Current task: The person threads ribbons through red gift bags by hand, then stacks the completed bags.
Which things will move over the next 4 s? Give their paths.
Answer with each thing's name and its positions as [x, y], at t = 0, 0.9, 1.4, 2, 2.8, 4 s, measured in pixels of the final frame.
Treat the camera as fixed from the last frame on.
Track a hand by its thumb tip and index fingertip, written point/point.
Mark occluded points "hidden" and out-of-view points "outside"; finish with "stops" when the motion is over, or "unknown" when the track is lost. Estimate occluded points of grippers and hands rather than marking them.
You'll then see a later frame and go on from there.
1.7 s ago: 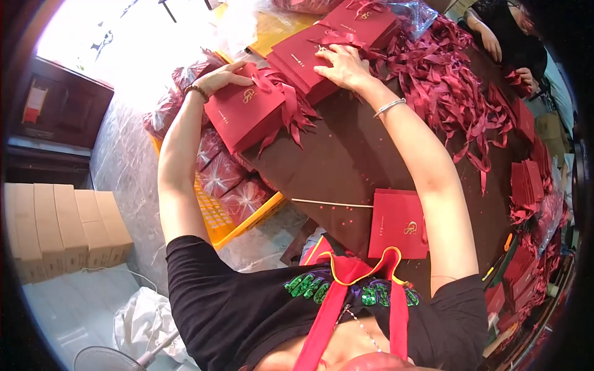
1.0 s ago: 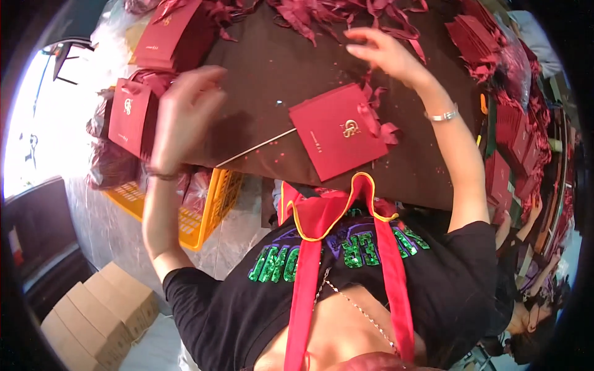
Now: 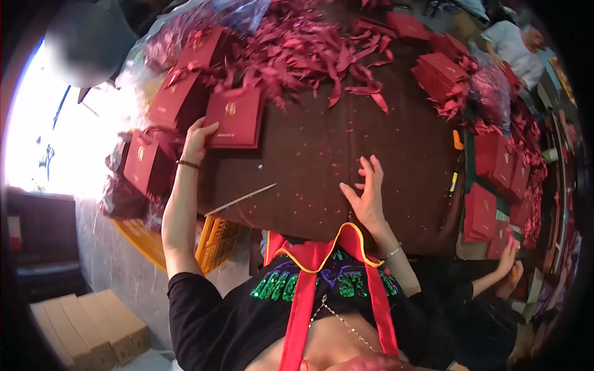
left hand: [218, 123]/[218, 115] [247, 100]/[241, 84] [351, 108]/[349, 90] [362, 112]/[360, 95] [325, 81]/[327, 66] unknown
right hand: [343, 187]/[362, 158] [414, 157]/[434, 140] [392, 151]/[406, 134] [415, 149]/[428, 139] [404, 77]/[420, 74] [421, 28]/[423, 30]

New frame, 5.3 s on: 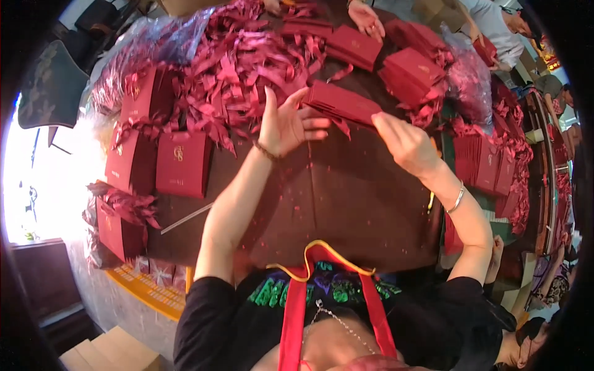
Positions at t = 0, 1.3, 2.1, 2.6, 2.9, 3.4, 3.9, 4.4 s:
stack of flat red gift bags: [343, 103] [312, 186] [341, 189] [338, 183] [359, 211] [331, 199] [337, 214] [337, 214]
stack of flat red gift bags: [354, 46] [352, 44] [329, 156] [333, 150] [357, 200] [329, 185] [345, 193] [344, 197]
left hand: [267, 89]/[307, 87] [291, 186]/[273, 156] [299, 125]/[304, 131] [324, 157]/[315, 119] [333, 183]/[321, 150] [316, 195]/[302, 176] [301, 188]/[294, 182] [243, 140]/[255, 118]
right hand: [389, 128]/[381, 111] [364, 52]/[366, 49] [358, 145]/[344, 131] [351, 150]/[351, 128] [362, 189]/[350, 166] [340, 187]/[343, 146] [357, 194]/[360, 153] [328, 188]/[335, 152]

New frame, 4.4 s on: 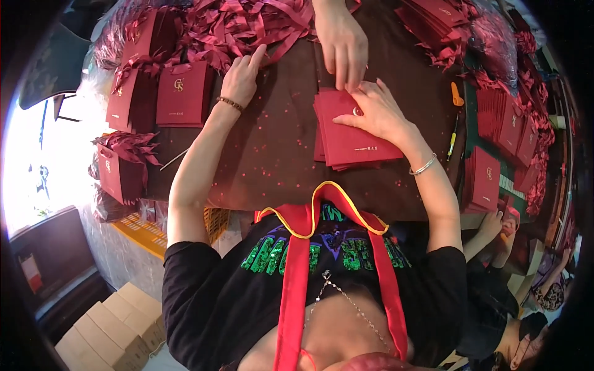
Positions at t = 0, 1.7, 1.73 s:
left hand: [249, 69]/[262, 46] [323, 143]/[323, 136] [321, 139]/[321, 132]
right hand: [339, 117]/[348, 80] [344, 124]/[343, 93] [344, 123]/[344, 93]

